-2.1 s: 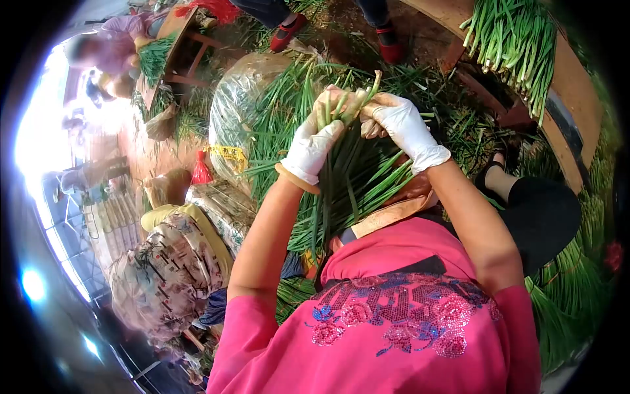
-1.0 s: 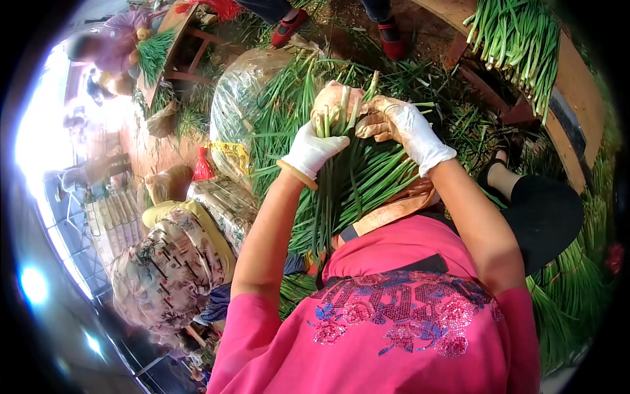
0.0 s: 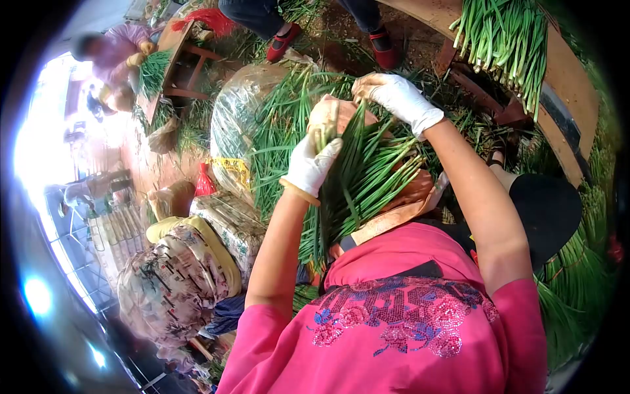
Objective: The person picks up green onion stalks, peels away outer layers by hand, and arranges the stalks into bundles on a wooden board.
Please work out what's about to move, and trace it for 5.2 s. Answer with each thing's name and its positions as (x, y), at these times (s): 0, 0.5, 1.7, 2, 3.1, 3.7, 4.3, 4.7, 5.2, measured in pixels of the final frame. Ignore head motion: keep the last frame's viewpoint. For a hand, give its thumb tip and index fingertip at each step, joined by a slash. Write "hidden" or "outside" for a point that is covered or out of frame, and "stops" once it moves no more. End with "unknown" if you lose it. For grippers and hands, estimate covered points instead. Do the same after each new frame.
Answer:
bunch of green onions: (330, 172) (301, 161) (335, 166) (325, 166) (315, 166) (310, 173) (312, 188) stops
single green onion stalk: hidden hidden hidden hidden (303, 76) (364, 68) (356, 235) (449, 130) hidden
left hand: (339, 141)/(330, 130) (313, 103)/(313, 95) (386, 141)/(374, 110) (385, 181)/(364, 110) (389, 177)/(382, 124) (395, 178)/(380, 120) (383, 170)/(387, 149) (374, 169)/(378, 153) (388, 196)/(378, 144)
right hand: (359, 89)/(356, 88) (399, 120)/(400, 121) (405, 147)/(410, 140) (409, 111)/(405, 117) (317, 33)/(305, 35) (381, 3)/(367, 15) (362, 206)/(362, 203) (449, 104)/(444, 78) (560, 40)/(549, 30)

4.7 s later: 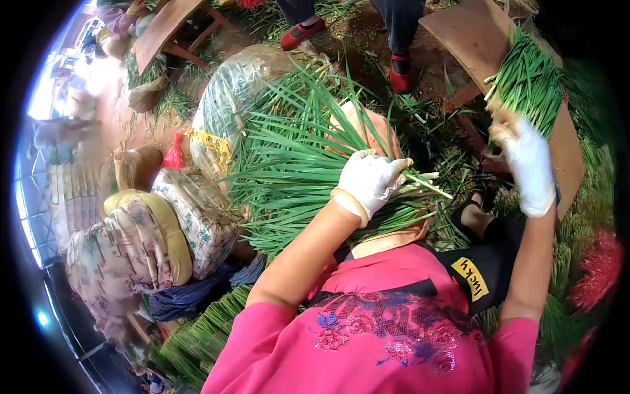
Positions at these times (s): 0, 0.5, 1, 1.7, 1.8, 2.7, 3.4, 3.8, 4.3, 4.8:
bunch of green onions: (325, 177) (331, 177) (334, 183) (323, 188) (322, 188) (321, 190) (322, 188) (332, 186) (364, 199) (370, 185)
single green onion stalk: (513, 148) (576, 70) hidden hidden hidden hidden hidden hidden hidden hidden
thin green onion leaf: hidden hidden hidden hidden hidden hidden (354, 107) (436, 96) hidden hidden
left hand: (399, 177)/(407, 162) (409, 206)/(416, 151) (400, 207)/(411, 168) (403, 204)/(410, 166) (401, 207)/(408, 171) (404, 209)/(411, 169) (406, 207)/(410, 171) (411, 207)/(421, 169) (406, 184)/(392, 170) (390, 171)/(386, 154)
right hand: (499, 132)/(495, 111) (583, 111)/(576, 103) (521, 113)/(523, 111) (418, 114)/(412, 106) (380, 131)/(373, 127) (395, 74)/(388, 92) (360, 122)/(362, 125) (485, 42)/(478, 41) (445, 202)/(443, 204) (434, 135)/(409, 140)

